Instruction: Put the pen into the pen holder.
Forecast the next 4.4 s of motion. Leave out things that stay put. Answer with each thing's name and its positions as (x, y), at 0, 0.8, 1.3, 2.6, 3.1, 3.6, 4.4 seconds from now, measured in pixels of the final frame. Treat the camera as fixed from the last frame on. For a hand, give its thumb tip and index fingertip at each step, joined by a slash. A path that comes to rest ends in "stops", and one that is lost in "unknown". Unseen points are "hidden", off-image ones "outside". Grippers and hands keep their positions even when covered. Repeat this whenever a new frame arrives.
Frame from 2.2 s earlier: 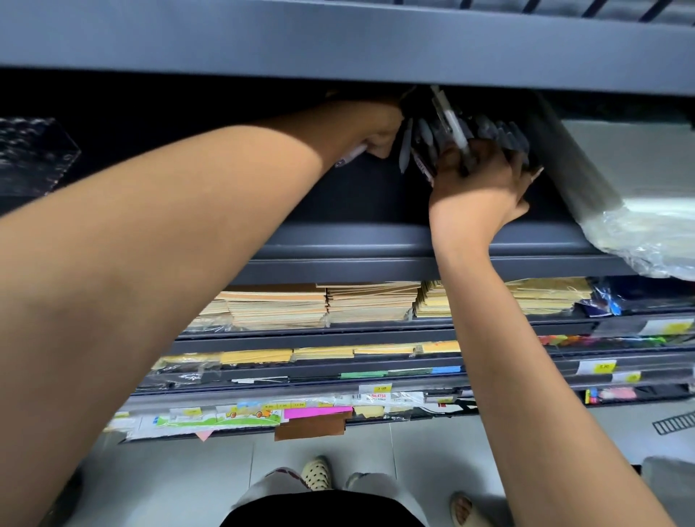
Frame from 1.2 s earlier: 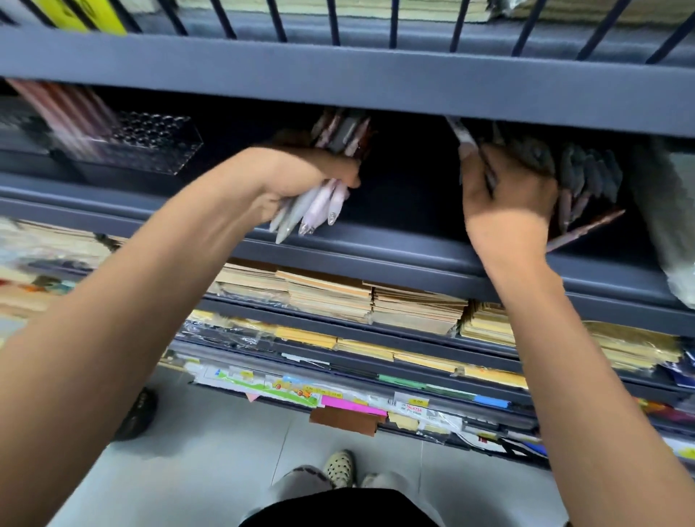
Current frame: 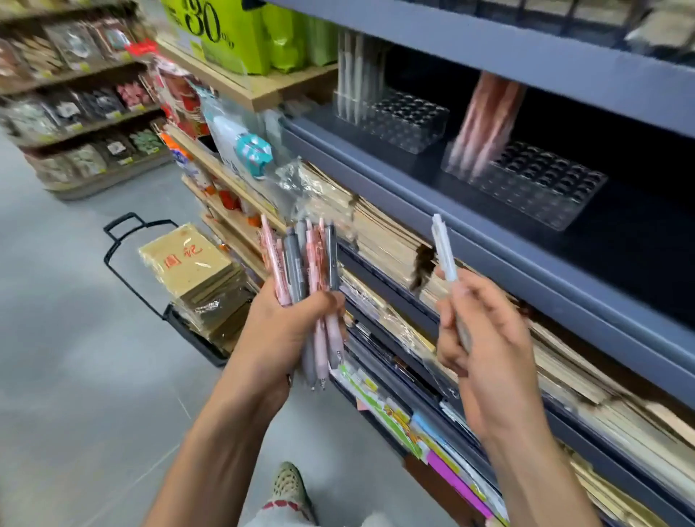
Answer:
bunch of pink and grey pens: (306, 299) (285, 152) (295, 124) (266, 145) (260, 150) (255, 153) (265, 172)
light grey pen: (450, 272) (371, 121) (374, 111) (389, 83) (391, 83) (390, 79) (385, 81)
grey pen: hidden hidden hidden (288, 137) (280, 144) (276, 148) (286, 167)
left hand: (339, 302)/(333, 290) (305, 153)/(304, 146) (311, 129)/(316, 121) (276, 149)/(288, 146) (269, 154)/(282, 152) (265, 157)/(277, 156) (280, 183)/(282, 170)
right hand: (456, 287)/(438, 274) (380, 129)/(388, 109) (379, 124)/(377, 111) (391, 80)/(416, 69) (394, 75)/(422, 57) (391, 78)/(420, 63) (290, 151)/(298, 156)

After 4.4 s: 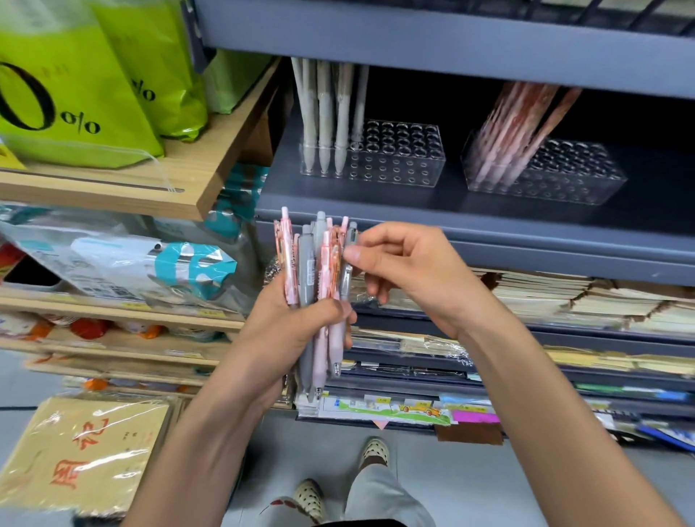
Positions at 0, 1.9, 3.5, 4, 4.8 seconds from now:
bunch of pink and grey pens: (312, 302) (300, 275) (511, 268) (496, 276) (473, 276)
pink patterned pen: hidden (325, 254) (593, 239) (584, 114) (532, 137)
pink patterned pen: hidden hidden hidden (517, 253) (500, 258)
left hand: (345, 305)/(342, 288) (332, 279)/(331, 259) (534, 261)/(533, 239) (537, 266)/(499, 242) (515, 274)/(486, 249)
right hand: (348, 258)/(349, 258) (385, 71)/(380, 101) (566, 239)/(562, 214) (626, 102)/(634, 95) (543, 109)/(539, 116)

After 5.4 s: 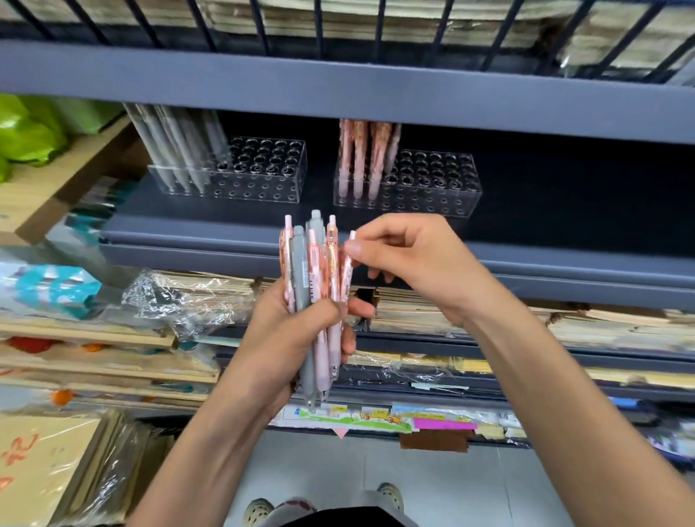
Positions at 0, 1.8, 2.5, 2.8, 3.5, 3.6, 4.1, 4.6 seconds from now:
bunch of pink and grey pens: (314, 304) (292, 319) (327, 307) (319, 313) (303, 322) (297, 325) (284, 331) (298, 327)
pink patterned pen: (345, 288) (396, 149) (393, 152) (393, 152) hidden hidden hidden hidden
pink patterned pen: (332, 283) (315, 296) (368, 281) (429, 173) (396, 153) (394, 155) (392, 157) (388, 157)
light grey pen: hidden hidden (347, 272) (335, 275) (323, 288) (318, 290) (303, 298) (325, 300)
light grey pen: hidden hidden hidden hidden (306, 278) (300, 280) (288, 286) (310, 285)
left hand: (347, 307)/(355, 276) (328, 316)/(318, 288) (365, 301)/(367, 293) (349, 296)/(349, 291) (321, 307)/(321, 295) (315, 309)/(318, 298) (303, 316)/(309, 309) (320, 310)/(327, 302)
right hand: (349, 251)/(349, 250) (422, 107)/(411, 117) (380, 250)/(378, 241) (475, 146)/(480, 134) (413, 114)/(419, 97) (412, 113)/(421, 93) (408, 121)/(418, 108) (328, 269)/(331, 266)

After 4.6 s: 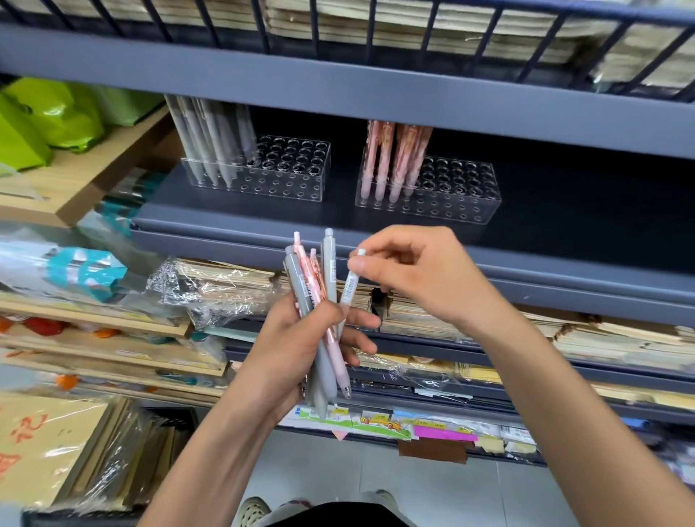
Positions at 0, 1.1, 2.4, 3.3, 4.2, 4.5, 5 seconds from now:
bunch of pink and grey pens: (317, 321) (199, 311) (131, 306) (134, 305) (120, 297) (109, 301) (114, 318)
light grey pen: (349, 293) (244, 244) (228, 136) (202, 128) (202, 128) (202, 128) hidden
light grey pen: (330, 280) (211, 276) (160, 275) (170, 261) (239, 142) (241, 131) (238, 137)
left hand: (339, 305)/(346, 298) (241, 292)/(246, 295) (158, 285)/(153, 288) (152, 277)/(163, 281) (147, 269)/(153, 284) (119, 258)/(138, 289) (124, 285)/(136, 301)
right hand: (351, 265)/(353, 262) (255, 247)/(255, 232) (234, 107)/(259, 111) (189, 231)/(179, 228) (245, 147)/(245, 129) (244, 124)/(259, 124) (238, 134)/(254, 102)

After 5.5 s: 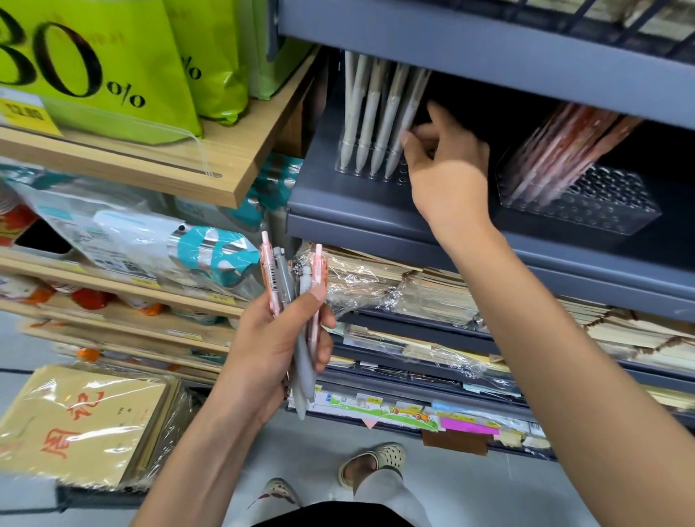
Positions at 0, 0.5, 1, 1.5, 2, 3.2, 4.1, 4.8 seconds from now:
bunch of pink and grey pens: (295, 323) (370, 322) (535, 321) (565, 332) (513, 345) (534, 353) (387, 334) (293, 336)
pink patterned pen: (316, 293) (409, 310) (612, 260) (680, 190) (632, 170) (654, 177) hidden hidden
light grey pen: hidden (393, 304) (550, 305) (572, 318) (521, 330) (567, 356) (511, 189) (426, 111)
left hand: (323, 288)/(325, 309) (416, 305)/(416, 315) (576, 302)/(572, 319) (590, 302)/(579, 314) (539, 318)/(519, 323) (567, 335)/(560, 332) (419, 306)/(415, 315) (324, 325)/(320, 320)
right hand: (411, 132)/(423, 103) (417, 278)/(414, 274) (614, 253)/(608, 239) outside (647, 141)/(632, 158) (590, 321)/(582, 318) (500, 196)/(503, 183) (452, 86)/(457, 75)

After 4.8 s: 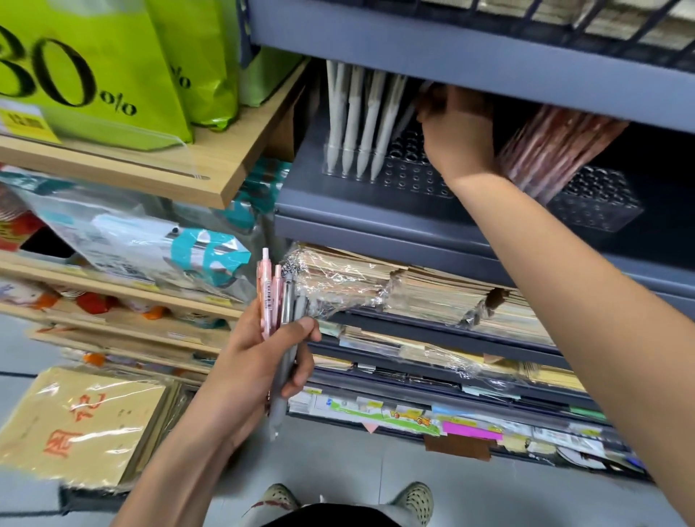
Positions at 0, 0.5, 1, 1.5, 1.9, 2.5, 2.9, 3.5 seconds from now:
bunch of pink and grey pens: (278, 331) (285, 321) (340, 316) (387, 310) (362, 307) (292, 314) (302, 322) (351, 307)
light grey pen: (289, 359) (303, 342) (363, 336) (440, 270) (478, 160) (404, 123) stops
dark grey pen: hidden (296, 316) (351, 316) (396, 317) (375, 312) (308, 318) (321, 330) (396, 287)
left hand: (308, 321)/(305, 316) (316, 307)/(321, 304) (372, 298)/(383, 293) (413, 292)/(408, 295) (381, 278)/(384, 285) (313, 297)/(309, 308) (320, 297)/(324, 306) (378, 288)/(391, 317)
right hand: (432, 89)/(438, 79) (437, 118)/(426, 107) (379, 286)/(375, 277) (466, 212)/(461, 208) (465, 170)/(467, 156) (418, 93)/(427, 80) (423, 109)/(429, 104) (418, 233)/(408, 230)

